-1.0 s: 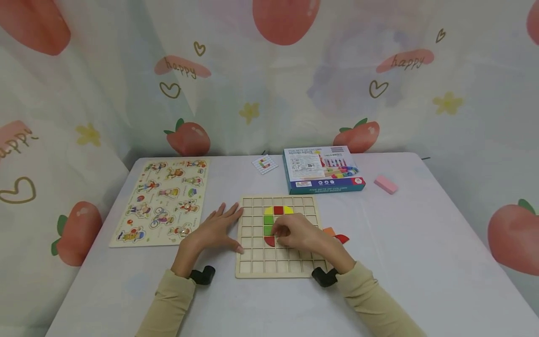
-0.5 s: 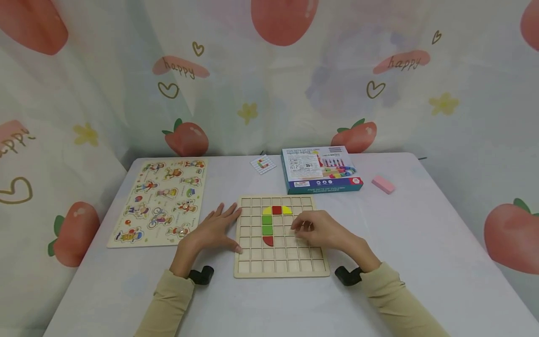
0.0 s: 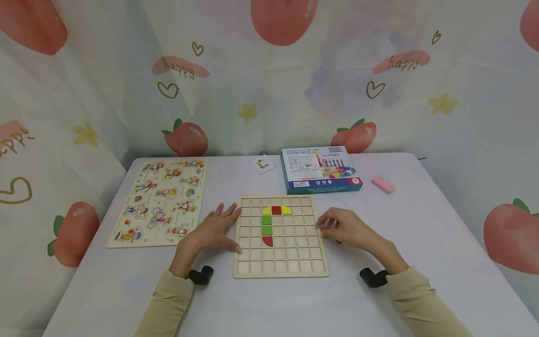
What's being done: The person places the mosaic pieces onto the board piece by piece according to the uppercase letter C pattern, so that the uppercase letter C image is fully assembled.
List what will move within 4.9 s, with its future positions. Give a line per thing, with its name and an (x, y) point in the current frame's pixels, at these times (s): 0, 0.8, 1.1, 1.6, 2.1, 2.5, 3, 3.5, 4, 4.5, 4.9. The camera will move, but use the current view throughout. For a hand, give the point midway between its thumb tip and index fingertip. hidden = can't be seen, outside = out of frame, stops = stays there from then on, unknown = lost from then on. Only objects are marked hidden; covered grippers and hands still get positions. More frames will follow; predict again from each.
orange square mosaic piece: hidden (326, 230) (318, 226) (299, 233) (286, 238) (278, 240) stops
right hand: (328, 229) (333, 229) (324, 226) (308, 232) (296, 237) (289, 241) (293, 240) (319, 239) (343, 236) (351, 240) (347, 241)

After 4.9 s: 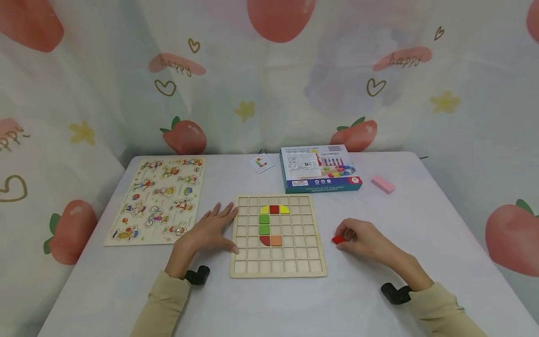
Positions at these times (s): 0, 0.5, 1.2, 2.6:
red quarter-circle mosaic piece: (338, 240) (332, 238) (314, 237) (287, 241)
right hand: (345, 241) (339, 238) (320, 234) (297, 239)

